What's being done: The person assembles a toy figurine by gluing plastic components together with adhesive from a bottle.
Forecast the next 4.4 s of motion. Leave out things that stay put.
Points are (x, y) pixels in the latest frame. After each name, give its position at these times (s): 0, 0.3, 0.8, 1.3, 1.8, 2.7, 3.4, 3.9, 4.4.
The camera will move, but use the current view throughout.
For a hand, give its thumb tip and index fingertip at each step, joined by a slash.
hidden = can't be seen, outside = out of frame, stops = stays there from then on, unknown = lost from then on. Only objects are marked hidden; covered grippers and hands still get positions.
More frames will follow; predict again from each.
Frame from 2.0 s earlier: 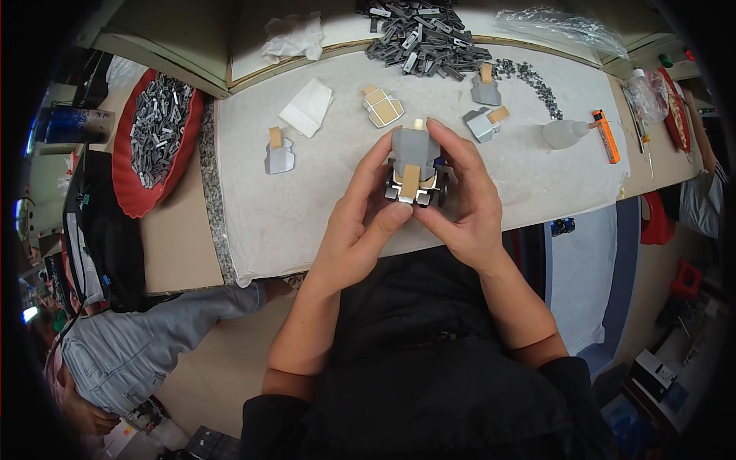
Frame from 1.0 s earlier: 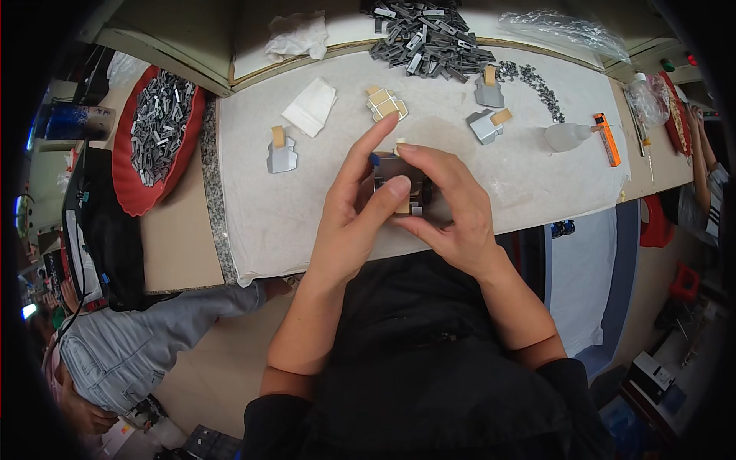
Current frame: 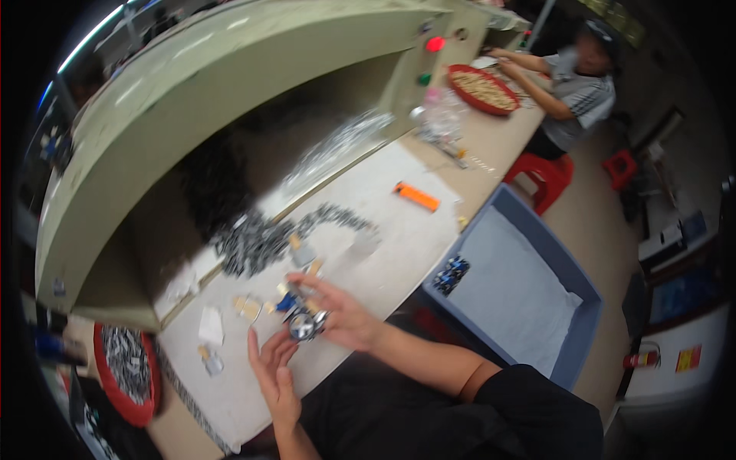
toy figurine with gray plate: (301, 315) (293, 312) (287, 338) (285, 346) stops
left hand: (281, 367)/(249, 328) (281, 361)/(252, 322) (274, 349)/(258, 312) (286, 347)/(275, 315) (290, 350)/(277, 318) (287, 351)/(277, 320) (305, 373)/(267, 320) (289, 350)/(277, 318) (291, 344)/(277, 316)
right hand: (322, 326)/(288, 276) (313, 326)/(281, 279) (299, 360)/(276, 317) (297, 367)/(269, 335) (298, 368)/(268, 339) (299, 371)/(271, 340) (306, 369)/(272, 335) (301, 374)/(271, 337) (303, 374)/(275, 331)

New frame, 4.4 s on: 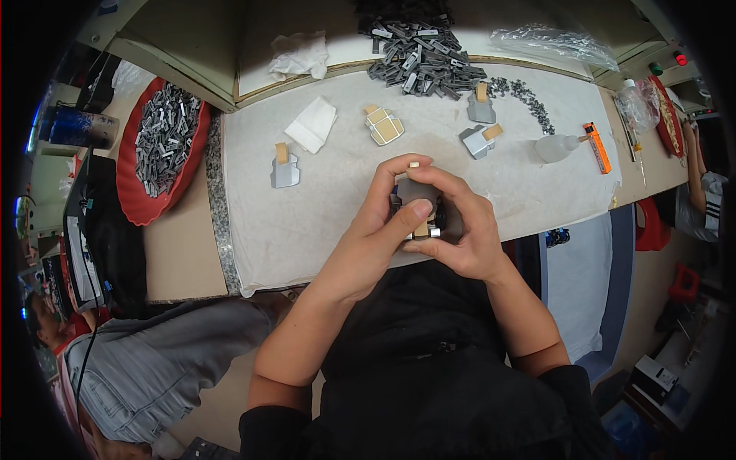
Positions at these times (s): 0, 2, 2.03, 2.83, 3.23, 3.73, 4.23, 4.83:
toy figurine with gray plate: (415, 204) (420, 202) (418, 202) (417, 208) (419, 214) (417, 224) (417, 216) (411, 208)
left hand: (426, 202)/(419, 159) (428, 256)/(401, 153) (428, 257)/(401, 154) (427, 250)/(405, 171) (429, 255)/(404, 176) (442, 261)/(406, 189) (441, 255)/(405, 185) (439, 246)/(392, 169)
right hand: (407, 245)/(415, 174) (412, 236)/(424, 167) (412, 235)/(423, 166) (432, 218)/(420, 157) (435, 217)/(422, 178) (422, 211)/(414, 188) (427, 203)/(416, 181) (436, 207)/(417, 171)

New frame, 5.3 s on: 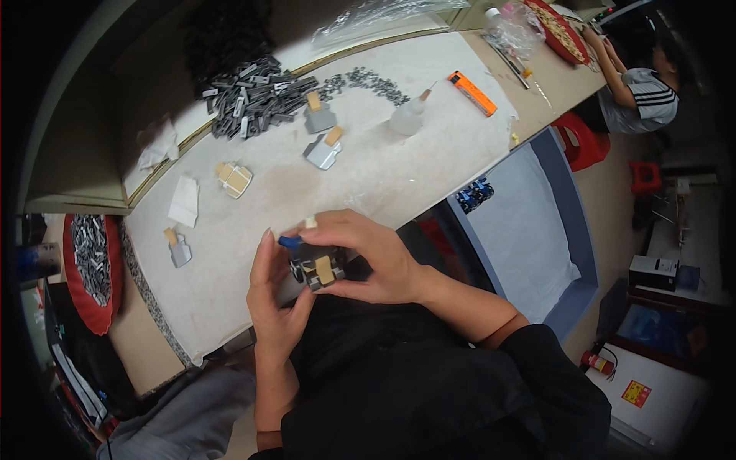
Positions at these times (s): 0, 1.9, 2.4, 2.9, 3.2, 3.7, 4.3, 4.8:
toy figurine with gray plate: (315, 256) (555, 157) (509, 174) (529, 182) (502, 179) (544, 89) (484, 62) (484, 62)
right hand: (325, 290)/(308, 233) (562, 159)/(568, 153) (503, 173)/(514, 170) (520, 187)/(529, 172) (498, 183)/(504, 171) (548, 101)/(552, 87) (525, 91)/(528, 76) (533, 102)/(530, 90)

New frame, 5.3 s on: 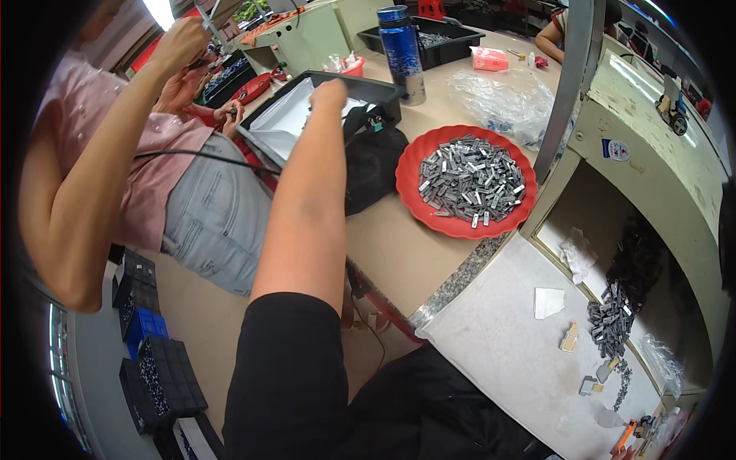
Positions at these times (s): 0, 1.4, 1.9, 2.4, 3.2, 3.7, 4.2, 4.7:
translucent glue bottle: (608, 419) (608, 419) (608, 419) (608, 419) (595, 433) (582, 433) (574, 445) (555, 453)
left hand: (339, 93)/(338, 91) (535, 383)/(557, 374) (522, 421)/(554, 375) (521, 417)/(552, 370) (525, 411)/(553, 365) (528, 404)/(557, 358) (523, 407)/(555, 376) (524, 402)/(550, 387)
right hand: (626, 454)/(630, 456) (522, 406)/(561, 382) (526, 407)/(564, 392) (608, 426)/(635, 426) (591, 444)/(604, 428) (575, 448)/(591, 427) (567, 456)/(586, 440) (528, 457)/(564, 451)

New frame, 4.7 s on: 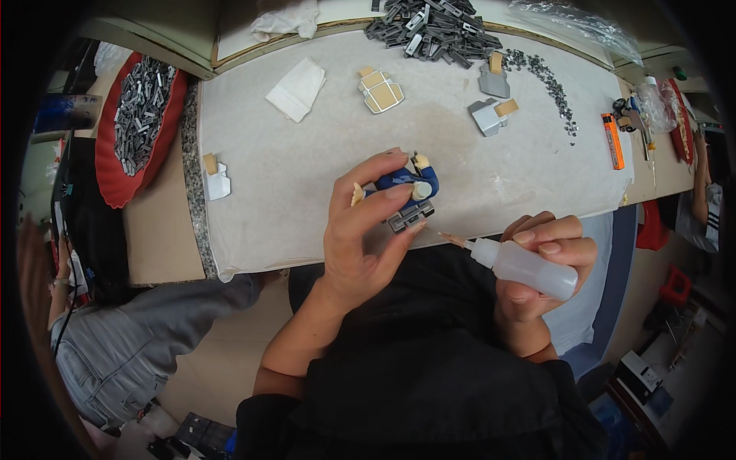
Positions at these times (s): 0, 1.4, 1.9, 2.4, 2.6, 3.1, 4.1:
translucent glue bottle: (529, 268) (522, 270) (519, 269) (517, 268) (531, 272) (522, 274) (506, 277)
left hand: (415, 219)/(397, 187) (427, 224)/(421, 195) (417, 220)/(409, 193) unknown

